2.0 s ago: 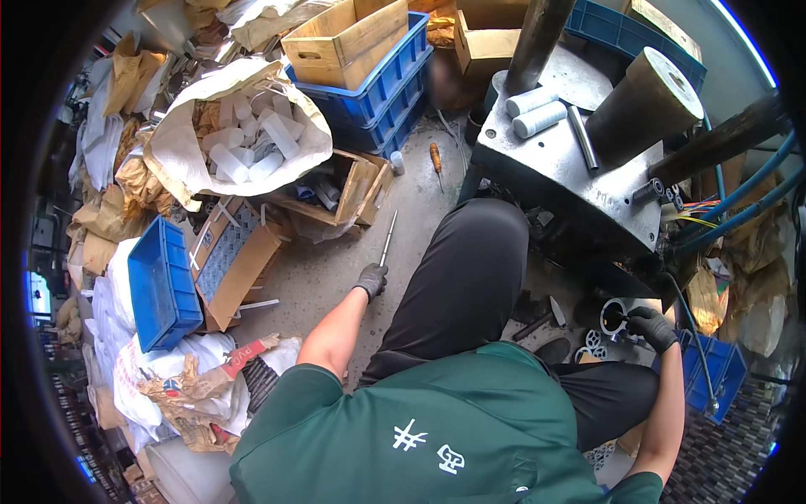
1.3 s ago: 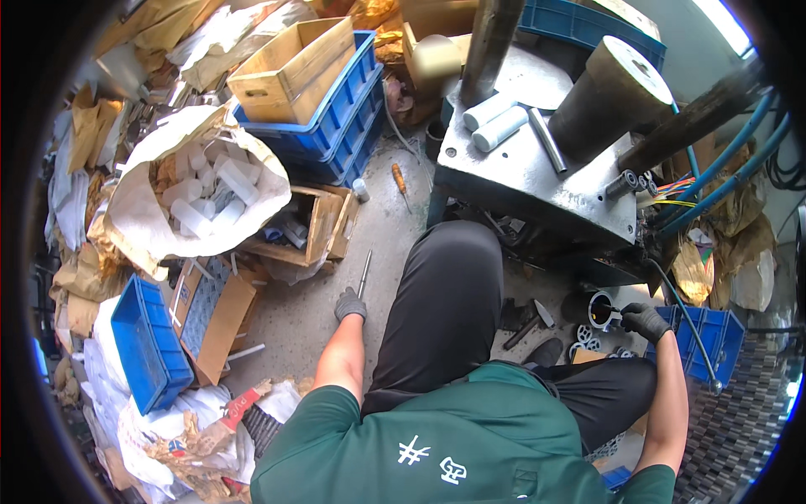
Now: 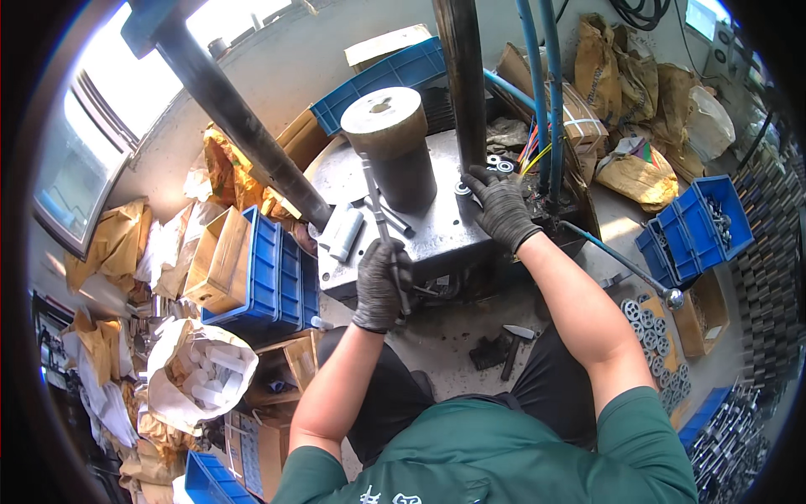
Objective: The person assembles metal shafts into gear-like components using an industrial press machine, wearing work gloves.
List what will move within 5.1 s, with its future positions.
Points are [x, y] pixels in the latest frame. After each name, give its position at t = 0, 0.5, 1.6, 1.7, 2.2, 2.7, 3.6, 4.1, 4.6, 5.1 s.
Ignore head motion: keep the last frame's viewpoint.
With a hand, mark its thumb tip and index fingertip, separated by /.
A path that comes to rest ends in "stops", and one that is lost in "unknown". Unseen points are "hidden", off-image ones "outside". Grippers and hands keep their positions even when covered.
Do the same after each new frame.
steel shaft: [384, 233] [456, 244] [621, 288] [648, 332] [643, 392] [628, 382] [621, 376] [632, 355] [641, 329] [649, 385]
small ball bearing: [463, 190] [466, 190] hidden hidden hidden hidden hidden hidden [644, 322] [655, 381]
left hand: [387, 242]/[397, 245] [452, 265]/[460, 272] [478, 298]/[475, 293] [477, 301]/[475, 296] [462, 319]/[460, 312] [453, 331]/[453, 325] [450, 340]/[448, 331] [453, 338]/[449, 331] [460, 337]/[458, 329] [461, 337]/[461, 326]
right hand: [474, 203]/[467, 178] [482, 186]/[476, 183] [619, 299]/[619, 301] [647, 319]/[645, 325] [657, 382]/[649, 389] [626, 377]/[632, 373] [616, 377]/[625, 376] [616, 371]/[630, 360] [611, 361]/[625, 365] [622, 389]/[629, 391]

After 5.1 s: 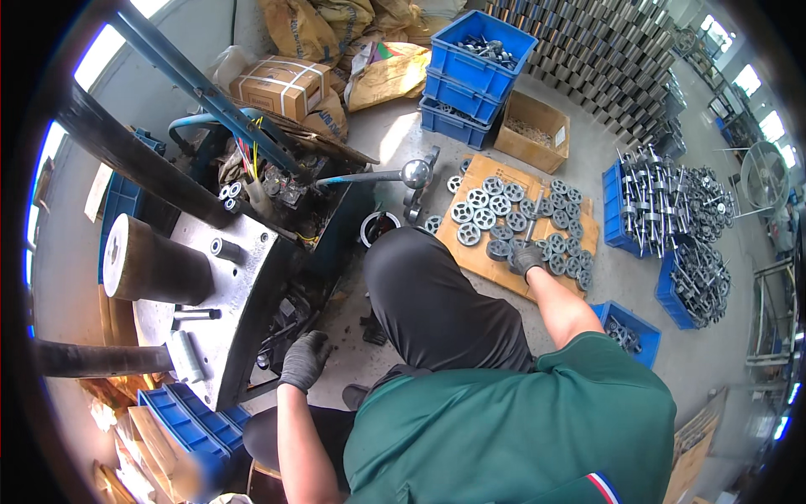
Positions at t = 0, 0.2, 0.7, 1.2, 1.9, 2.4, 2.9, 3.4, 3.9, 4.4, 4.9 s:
steel shaft: [533, 223] [543, 219] [521, 263] [653, 196] [216, 311] [232, 316] [280, 281] [203, 325] [63, 253] [63, 229] [70, 225]
small ball bearing: [535, 215] [547, 213] [520, 255] [665, 188] [207, 314] [223, 319] [265, 274] [186, 330] [49, 251] [53, 223] [56, 217]
spoked metal gear: hidden hidden hidden [598, 265] [260, 336] [263, 338] [302, 331] [291, 336] [106, 252] stops
spoked metal gear: hidden hidden hidden [485, 262] [212, 363] stops
spoked metal gear: hidden hidden hidden [545, 245] [227, 337] stops
spoked metal gear: hidden hidden hidden [543, 286] [236, 377] stops
left hand: [330, 346]/[324, 337] [329, 347]/[324, 338] [323, 349]/[317, 338] [263, 327]/[260, 322] [202, 388]/[199, 384] [236, 337]/[223, 315] [232, 338]/[222, 321] [283, 327]/[272, 310] [100, 242]/[100, 239] [95, 259]/[93, 260] [213, 308]/[205, 313]
right hand: [513, 247]/[521, 242] [505, 243]/[509, 243] [509, 297]/[514, 296] [589, 262]/[595, 254] [248, 326]/[246, 319] [254, 334]/[249, 322] [286, 331]/[282, 315] [273, 326]/[258, 282] [270, 333]/[258, 305] [279, 346]/[263, 320] [286, 351]/[268, 327]

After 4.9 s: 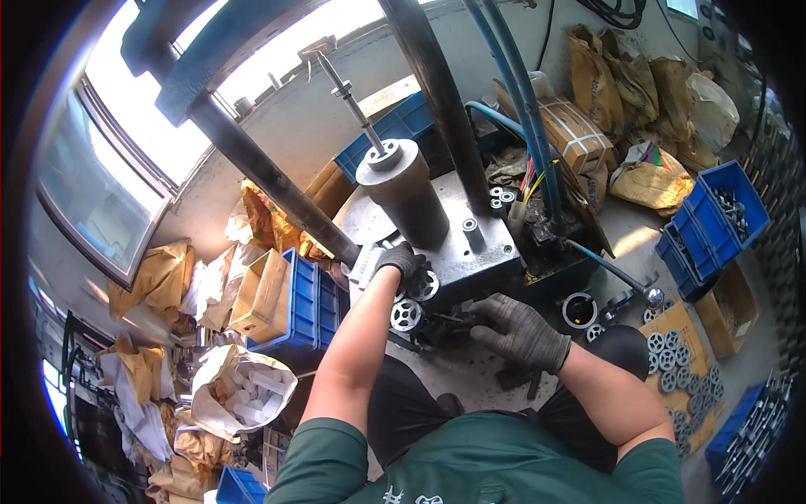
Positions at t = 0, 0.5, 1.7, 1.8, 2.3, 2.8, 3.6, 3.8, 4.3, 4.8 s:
steel sleeve tube: [394, 252] [338, 194] [311, 58] [309, 60] [313, 60] [319, 59] [319, 57] [321, 59] [323, 67] [324, 68]
blue lever with ball knob: [611, 267] [611, 267] [596, 261] [596, 260] [594, 266] [590, 283] [594, 284] [595, 284] [587, 264] [593, 241]
left hand: [417, 258]/[405, 255] [350, 205]/[338, 197] [343, 80]/[347, 84] [342, 82]/[345, 86] [341, 85]/[349, 84] [374, 119]/[380, 125] stops
right hand: [473, 336]/[471, 310] [489, 348]/[483, 321] [604, 310]/[608, 294] [604, 314]/[609, 296] [605, 322]/[609, 306] [605, 360]/[617, 357] [613, 344]/[622, 345] [614, 344]/[623, 344] [615, 302]/[613, 288] [624, 224]/[611, 189]

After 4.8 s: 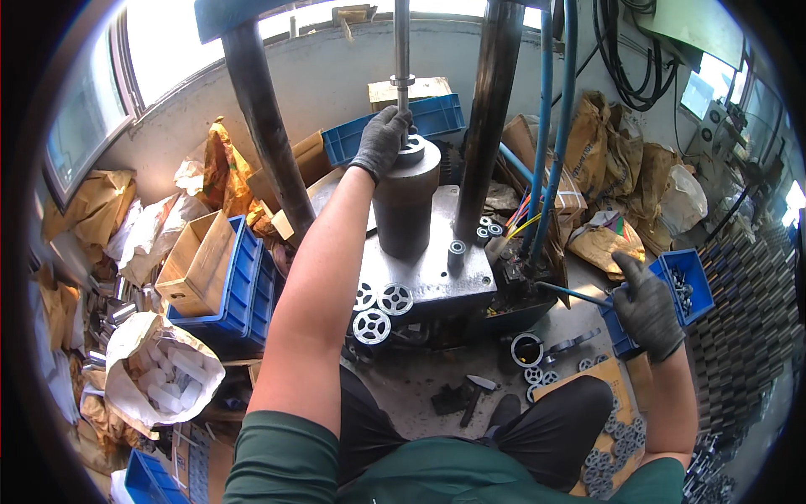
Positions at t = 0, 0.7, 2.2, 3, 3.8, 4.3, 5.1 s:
steel shaft: [403, 98] [404, 100] [406, 116] stops
small ball bearing: [403, 79] [404, 82] [406, 100] stops
steel sleeve tube: [402, 35] [402, 44] [405, 69] [403, 70] [405, 68] [399, 59] [407, 55]
blue lever with ball knob: [583, 296] [574, 328] [574, 328] [574, 323] [585, 277] [584, 251] [584, 252]
left hand: [407, 110]/[411, 120] [409, 109]/[414, 120] [399, 95]/[413, 115] [392, 97]/[411, 118] [393, 93]/[415, 115] [377, 98]/[391, 104] [458, 249]/[461, 232]
right hand: [623, 290]/[619, 258] [591, 390]/[585, 371] [591, 396]/[586, 379] [599, 379]/[593, 367] [622, 227]/[624, 225] [590, 171]/[610, 189] [602, 177]/[607, 175]

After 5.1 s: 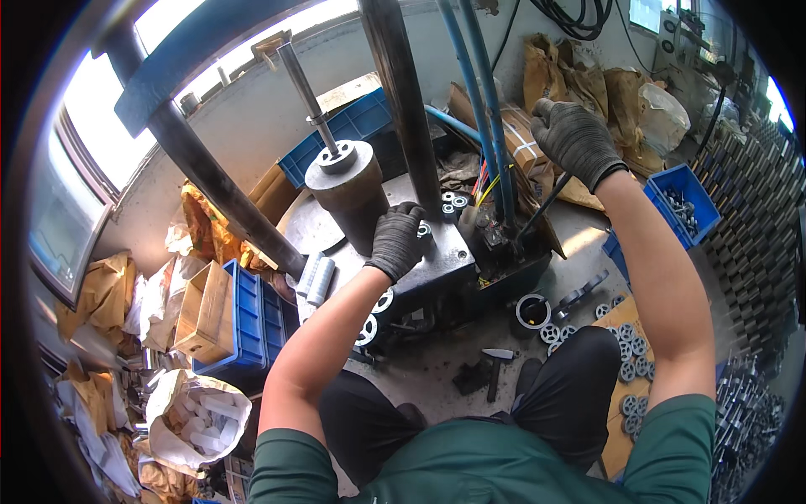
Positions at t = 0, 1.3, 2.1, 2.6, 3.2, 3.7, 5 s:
steel shaft: [322, 130] [322, 130] [311, 132] [284, 129] [304, 119] [313, 113] [329, 100]
small ball bearing: [317, 120] [317, 120] [304, 123] [263, 121] [287, 107] [295, 95] [319, 73]
small ball bearing: [423, 229] [456, 281] [412, 207] hidden hidden hidden hidden
spoked metal gear: [336, 156] [336, 156] [337, 154] [319, 136] [331, 129] [335, 126] [345, 117]
steel sleeve tube: [298, 79] [298, 79] [274, 84] [206, 113] [240, 84] [258, 63] [294, 32]
blue lever with ball knob: [549, 200] [576, 268] [576, 268] [576, 268] [562, 256] [548, 208] [559, 263]
left hand: [424, 234]/[422, 217] [440, 269]/[438, 247] [301, 114]/[318, 125] [254, 115]/[283, 116] [276, 100]/[305, 108] [286, 84]/[310, 98] [317, 66]/[337, 87]
right hand: [536, 117]/[544, 114] [459, 298]/[458, 278] [411, 219]/[415, 210] [387, 184]/[386, 179] [586, 266]/[586, 256] [548, 141]/[538, 113] [587, 308]/[582, 294]

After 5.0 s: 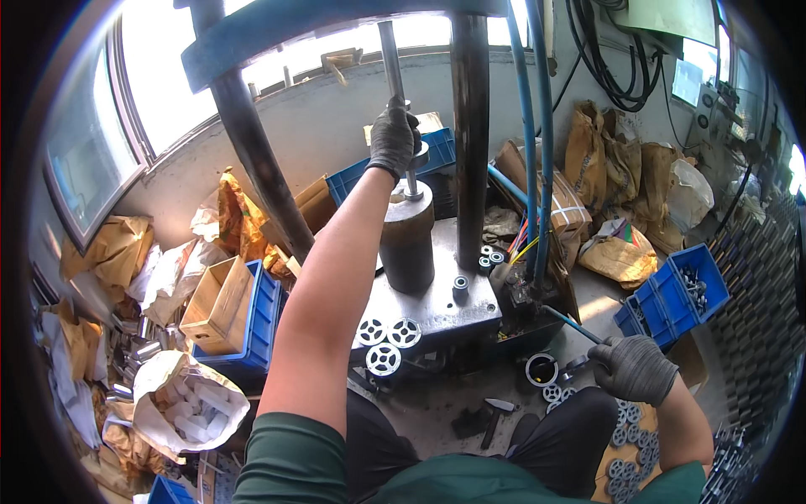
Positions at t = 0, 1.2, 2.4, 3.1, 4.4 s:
steel sleeve tube: [392, 59] [392, 73] [389, 64] [392, 69] [392, 77]
blue lever with ball knob: [581, 329] [575, 340] [576, 339] [578, 345] [580, 321]
right hand: [601, 373]/[598, 359] [602, 394]/[594, 379] [597, 394]/[593, 382] [597, 404]/[596, 395] [613, 322]/[611, 312]

